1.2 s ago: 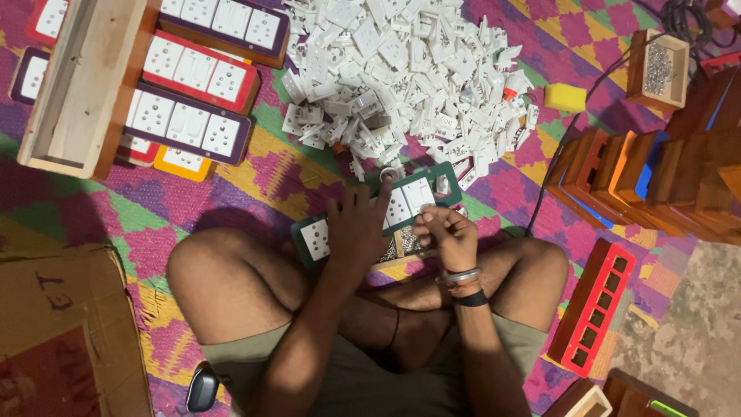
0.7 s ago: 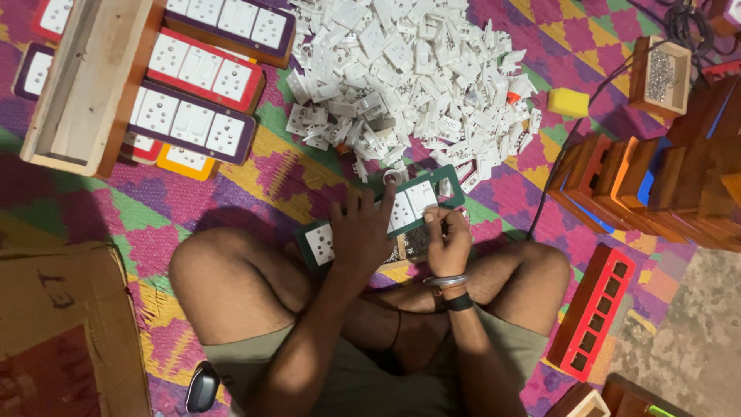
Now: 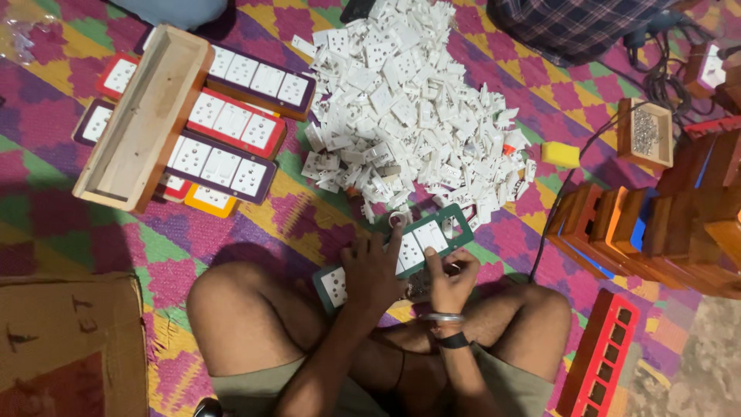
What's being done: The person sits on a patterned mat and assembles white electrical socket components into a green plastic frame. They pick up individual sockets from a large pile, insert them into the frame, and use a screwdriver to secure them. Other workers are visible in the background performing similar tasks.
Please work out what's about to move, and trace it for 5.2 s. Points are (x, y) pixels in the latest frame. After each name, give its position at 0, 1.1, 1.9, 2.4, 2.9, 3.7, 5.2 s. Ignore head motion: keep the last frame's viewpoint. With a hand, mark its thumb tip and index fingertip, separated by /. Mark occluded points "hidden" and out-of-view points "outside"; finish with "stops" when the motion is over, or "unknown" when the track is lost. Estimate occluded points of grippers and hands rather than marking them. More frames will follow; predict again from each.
green plastic frame with white sockets: (394, 257) (393, 258) (373, 238) (374, 244) (391, 258) (380, 244) (390, 264)
left hand: (404, 282)/(398, 224) (401, 280)/(398, 225) (385, 259)/(373, 205) (386, 265)/(379, 212) (397, 279)/(406, 226) (387, 262)/(388, 207) (395, 283)/(402, 231)
right hand: (435, 251)/(456, 254) (430, 253)/(441, 256) (386, 283)/(386, 277) (405, 280)/(401, 275) (445, 234)/(445, 230) (452, 227)/(465, 221) (434, 239)/(433, 238)

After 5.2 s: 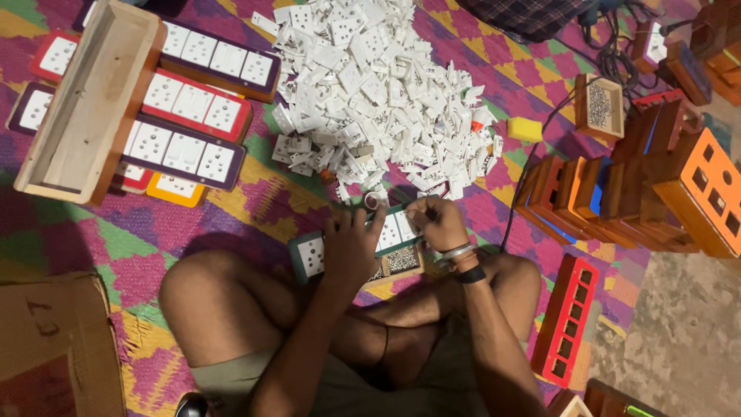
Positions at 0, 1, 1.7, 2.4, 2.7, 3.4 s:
green plastic frame with white sockets: (370, 240) (376, 243) (415, 290) (378, 272) (379, 273) (385, 279)
left hand: (377, 258)/(381, 207) (389, 263)/(383, 206) (426, 307)/(453, 256) (369, 264)/(398, 243) (371, 267)/(397, 242) (388, 272)/(412, 259)
right hand: (412, 213)/(410, 213) (452, 226)/(458, 216) (460, 234)/(460, 218) (382, 273)/(393, 259) (399, 254)/(402, 254) (419, 244)/(414, 242)

